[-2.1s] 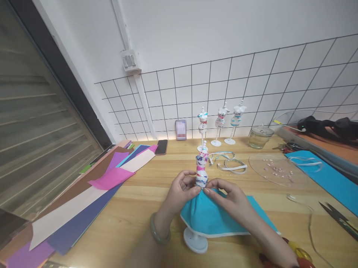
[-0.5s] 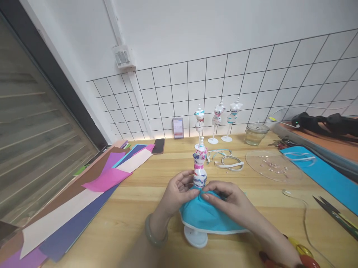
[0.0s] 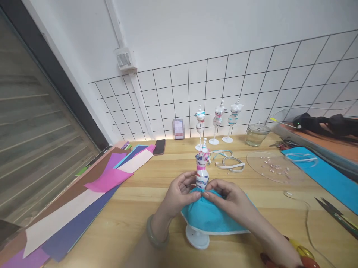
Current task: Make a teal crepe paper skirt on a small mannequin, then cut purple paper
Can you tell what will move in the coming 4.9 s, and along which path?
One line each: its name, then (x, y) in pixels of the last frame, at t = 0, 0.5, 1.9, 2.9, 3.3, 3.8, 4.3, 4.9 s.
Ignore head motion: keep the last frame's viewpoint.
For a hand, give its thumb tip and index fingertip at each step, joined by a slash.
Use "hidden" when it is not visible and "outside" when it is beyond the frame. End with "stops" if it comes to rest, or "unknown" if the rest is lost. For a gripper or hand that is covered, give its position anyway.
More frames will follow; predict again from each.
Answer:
small white mannequin with pink and blue marks: (201, 174) (203, 173) (184, 166) (199, 172) (202, 172) stops
teal crepe paper skirt: (207, 215) (207, 215) (208, 192) (205, 213) (205, 214) (208, 210) stops
left hand: (202, 195)/(198, 173) (200, 193)/(200, 173) (188, 175)/(182, 171) (198, 189)/(194, 177) (201, 191)/(197, 177) (202, 191)/(200, 175) (199, 188)/(196, 171) (200, 191)/(198, 174)
right hand: (205, 193)/(206, 194) (205, 191)/(211, 191) (192, 215)/(194, 224) (201, 193)/(205, 197) (202, 191)/(205, 196) (203, 189)/(206, 195) (204, 189)/(205, 192) (205, 189)/(205, 189)

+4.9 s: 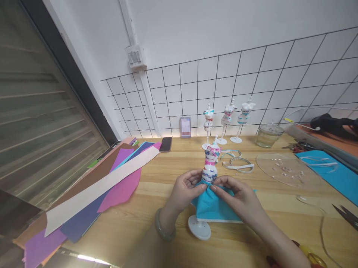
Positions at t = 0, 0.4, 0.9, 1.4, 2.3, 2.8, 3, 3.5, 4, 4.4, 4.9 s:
right hand: (212, 187)/(213, 187) (213, 186)/(216, 185) (213, 186)/(220, 186) (213, 186)/(214, 181) (210, 192)/(213, 196) (214, 187)/(211, 188) (214, 186)/(212, 190) (214, 187)/(213, 187) (214, 185)/(216, 187) (214, 184)/(223, 187) (214, 184)/(218, 185)

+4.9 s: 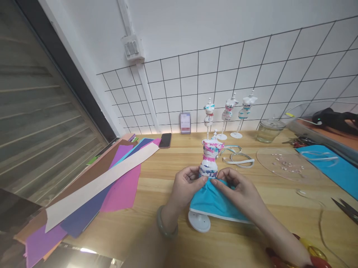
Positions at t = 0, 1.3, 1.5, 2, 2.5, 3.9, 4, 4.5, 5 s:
small white mannequin with pink and blue marks: (209, 164) (191, 156) (198, 157) (205, 160) (201, 158) (210, 162) stops
teal crepe paper skirt: (213, 201) (207, 183) (205, 190) (209, 197) (203, 191) (212, 201) stops
left hand: (208, 178)/(205, 169) (193, 166)/(193, 163) (197, 170)/(197, 164) (204, 174)/(199, 159) (202, 172)/(196, 158) (211, 183)/(204, 160) stops
right hand: (214, 179)/(219, 180) (202, 213)/(191, 207) (216, 186)/(212, 175) (214, 179)/(217, 163) (211, 198)/(202, 190) (215, 183)/(212, 183) (215, 183)/(212, 183) (215, 186)/(210, 187) (215, 183)/(216, 182)

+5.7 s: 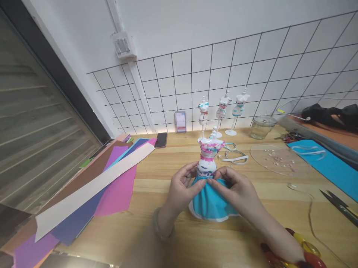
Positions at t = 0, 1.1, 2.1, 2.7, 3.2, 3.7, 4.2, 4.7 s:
small white mannequin with pink and blue marks: (207, 164) (184, 159) (199, 162) (197, 161) (193, 158) (194, 158) (199, 153) (219, 134)
teal crepe paper skirt: (209, 201) (195, 185) (201, 199) (200, 198) (201, 192) (203, 191) (206, 191) (221, 180)
yellow and black thread snips: (341, 206) (341, 206) (341, 206) (341, 206) (341, 206) (355, 209) (335, 202) (255, 186)
left hand: (207, 182)/(201, 164) (189, 167)/(185, 162) (201, 176)/(198, 163) (199, 174)/(194, 163) (195, 169)/(187, 157) (197, 170)/(190, 162) (201, 165)/(197, 158) (221, 149)/(218, 142)
right hand: (210, 180)/(216, 182) (195, 209)/(190, 211) (205, 179)/(202, 171) (204, 176)/(200, 168) (281, 183)/(277, 174) outside/(354, 225) (327, 202)/(312, 194) (238, 179)/(241, 190)

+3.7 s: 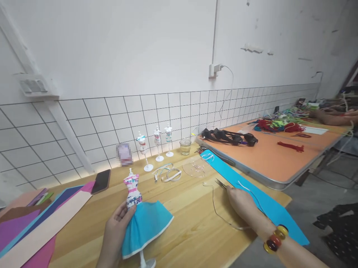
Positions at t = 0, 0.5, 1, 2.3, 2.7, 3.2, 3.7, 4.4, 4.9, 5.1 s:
small white mannequin with pink and blue marks: (133, 194) (134, 188) (144, 168) (129, 170) (125, 168) (126, 169) (131, 169) stops
teal crepe paper skirt: (144, 225) (143, 224) (148, 207) (140, 193) (137, 192) (138, 191) (144, 192) stops
yellow and black thread snips: (225, 187) (210, 189) (178, 199) (154, 217) (157, 217) (159, 218) (161, 214) (162, 211) stops
left hand: (137, 205)/(131, 199) (134, 201)/(135, 193) (143, 181)/(146, 174) (135, 176)/(128, 173) (132, 174)/(124, 171) (131, 174)/(125, 172) (138, 175)/(129, 172) stops
right hand: (235, 197)/(229, 196) (210, 191)/(206, 188) (169, 198)/(174, 206) (155, 208)/(155, 233) (157, 205)/(159, 231) (157, 206)/(153, 229) (159, 201)/(154, 222) (161, 198)/(158, 218) stops

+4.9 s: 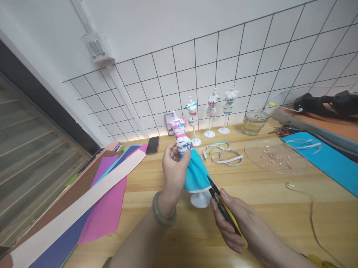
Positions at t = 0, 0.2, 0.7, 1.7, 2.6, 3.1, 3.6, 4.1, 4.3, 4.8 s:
small white mannequin with pink and blue marks: (182, 141) (182, 141) (185, 141) (191, 143) (192, 144) (185, 141) (183, 139) (192, 144) stops
teal crepe paper skirt: (196, 173) (196, 173) (199, 175) (204, 180) (205, 182) (197, 176) (192, 173) (194, 179) (196, 180) (200, 178)
yellow and black thread snips: (225, 208) (224, 208) (224, 207) (225, 204) (224, 201) (224, 202) (230, 194) (225, 203) (226, 201) (228, 201)
left hand: (190, 150)/(180, 143) (190, 150)/(180, 143) (193, 151)/(183, 144) (199, 154)/(189, 146) (199, 154)/(189, 146) (193, 151)/(183, 143) (189, 149)/(185, 141) (197, 155)/(194, 147) stops
right hand: (220, 190)/(214, 211) (219, 191)/(216, 211) (220, 188)/(215, 210) (220, 186)/(218, 211) (221, 183)/(222, 216) (220, 183)/(208, 201) (229, 185)/(219, 202) (219, 187)/(208, 199) (220, 187)/(208, 198) (221, 186)/(212, 199)

